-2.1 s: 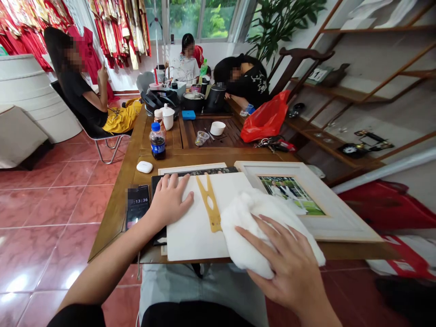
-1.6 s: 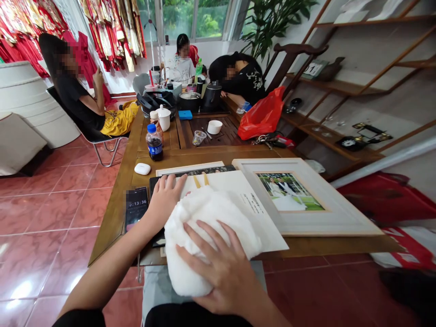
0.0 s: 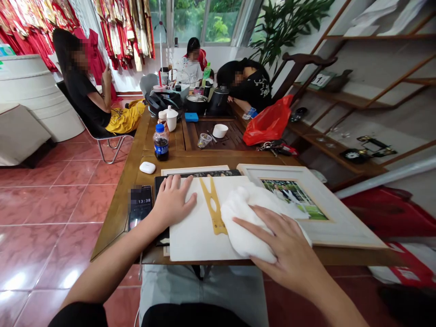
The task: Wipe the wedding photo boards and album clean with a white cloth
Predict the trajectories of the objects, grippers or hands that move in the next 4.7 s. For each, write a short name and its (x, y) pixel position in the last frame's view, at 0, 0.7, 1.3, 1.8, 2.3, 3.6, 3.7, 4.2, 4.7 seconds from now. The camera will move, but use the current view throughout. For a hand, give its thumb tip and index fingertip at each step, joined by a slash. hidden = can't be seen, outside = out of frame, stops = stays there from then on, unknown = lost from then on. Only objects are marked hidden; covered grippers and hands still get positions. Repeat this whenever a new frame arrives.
white cloth: (260, 221) (246, 231) (228, 186) (233, 199) (241, 221) (239, 232) (234, 233) (213, 236) (269, 237)
right hand: (246, 245)/(234, 219) (224, 281)/(210, 240) (211, 205)/(201, 184) (217, 228)/(205, 203) (228, 261)/(210, 228) (224, 280)/(204, 241) (219, 283)/(199, 244) (204, 293)/(182, 249) (252, 272)/(238, 238)

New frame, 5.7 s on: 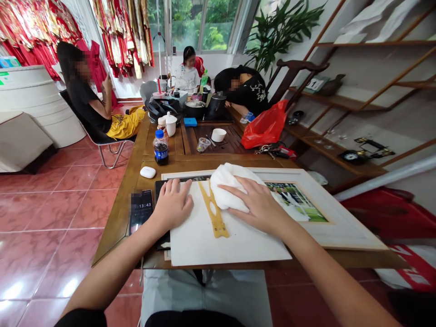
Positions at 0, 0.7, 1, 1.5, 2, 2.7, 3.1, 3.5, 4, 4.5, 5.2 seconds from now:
white cloth: (240, 188) (259, 223) (245, 233) (235, 210) (225, 187) (243, 234) (235, 215) (227, 192) (238, 221) (224, 236) (250, 242)
right hand: (226, 206)/(219, 186) (244, 250)/(232, 221) (229, 272)/(213, 236) (219, 245)/(204, 215) (207, 203)/(198, 183) (229, 283)/(208, 243) (217, 248)/(201, 219) (207, 215)/(196, 194) (223, 258)/(204, 228) (210, 288)/(189, 245) (225, 288)/(213, 245)

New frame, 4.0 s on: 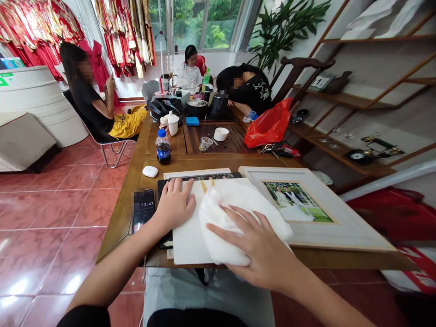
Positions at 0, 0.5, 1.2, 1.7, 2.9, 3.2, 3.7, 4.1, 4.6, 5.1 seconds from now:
white cloth: (242, 221) (228, 235) (254, 241) (271, 230) (232, 185) (240, 205) (253, 234) (238, 203) (230, 187) (254, 226)
right hand: (226, 257)/(207, 227) (213, 286)/(192, 243) (229, 287)/(216, 244) (249, 255)/(236, 224) (212, 203)/(204, 185) (221, 237)/(209, 209) (231, 278)/(215, 239) (217, 231)/(205, 205) (212, 208)/(203, 188) (237, 265)/(220, 232)

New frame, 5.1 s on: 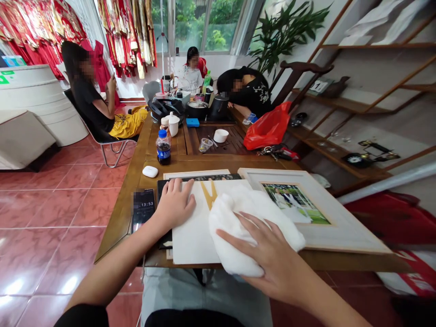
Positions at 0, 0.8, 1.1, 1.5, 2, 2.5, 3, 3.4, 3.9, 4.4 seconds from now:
white cloth: (252, 227) (243, 187) (251, 198) (271, 233) (225, 236) (240, 240) (271, 239) (223, 239) (247, 238) (263, 232)
right hand: (235, 265)/(218, 232) (223, 200)/(216, 182) (232, 217)/(223, 196) (254, 262)/(241, 231) (203, 285)/(187, 244) (214, 284)/(203, 243) (244, 265)/(233, 234) (196, 281)/(184, 242) (224, 272)/(211, 238) (236, 257)/(224, 228)

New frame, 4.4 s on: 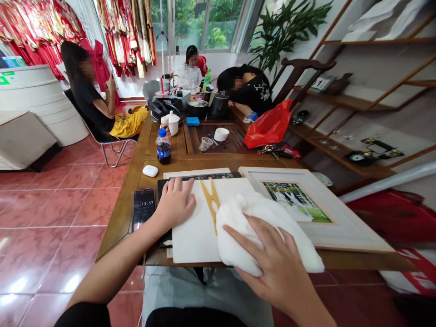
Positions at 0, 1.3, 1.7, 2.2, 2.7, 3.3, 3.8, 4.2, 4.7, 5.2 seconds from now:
white cloth: (263, 231) (267, 224) (238, 209) (241, 206) (261, 210) (238, 217) (272, 232) (272, 242) (273, 246) (287, 258)
white wedding photo board with yellow stand: (225, 219) (225, 219) (225, 219) (225, 219) (225, 219) (225, 219) (225, 219) (225, 218) (219, 227) (216, 236)
left hand: (192, 195)/(192, 180) (192, 195)/(192, 180) (192, 195)/(192, 180) (192, 195)/(192, 180) (192, 195)/(192, 180) (192, 195)/(192, 179) (192, 194)/(193, 179) (195, 202)/(201, 192) (202, 294)/(219, 236) (187, 260)/(208, 256)
right hand: (237, 256)/(223, 227) (238, 240)/(230, 215) (210, 231)/(201, 207) (217, 230)/(208, 206) (240, 224)/(233, 202) (218, 245)/(206, 217) (253, 254)/(241, 227) (252, 272)/(238, 241) (269, 278)/(243, 248) (285, 288)/(274, 258)

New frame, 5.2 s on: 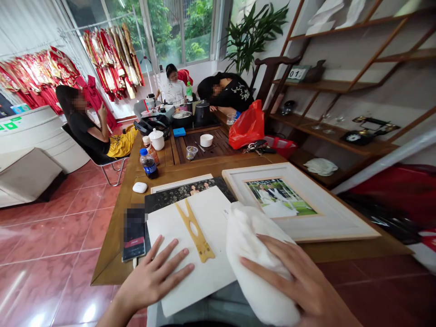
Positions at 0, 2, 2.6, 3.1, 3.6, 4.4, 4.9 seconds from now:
white cloth: (262, 259) (216, 208) stops
white wedding photo board with yellow stand: (199, 245) (268, 200) (365, 205) (333, 198) (294, 196) (287, 199) (288, 199)
left hand: (173, 273)/(191, 267) (212, 241)/(199, 225) (326, 229)/(298, 216) (330, 230)/(307, 213) (291, 228)/(297, 225) (286, 226)/(318, 238) (284, 231)/(323, 244)
right hand: (265, 290)/(243, 261) (318, 232)/(276, 210) (401, 217)/(383, 218) unknown

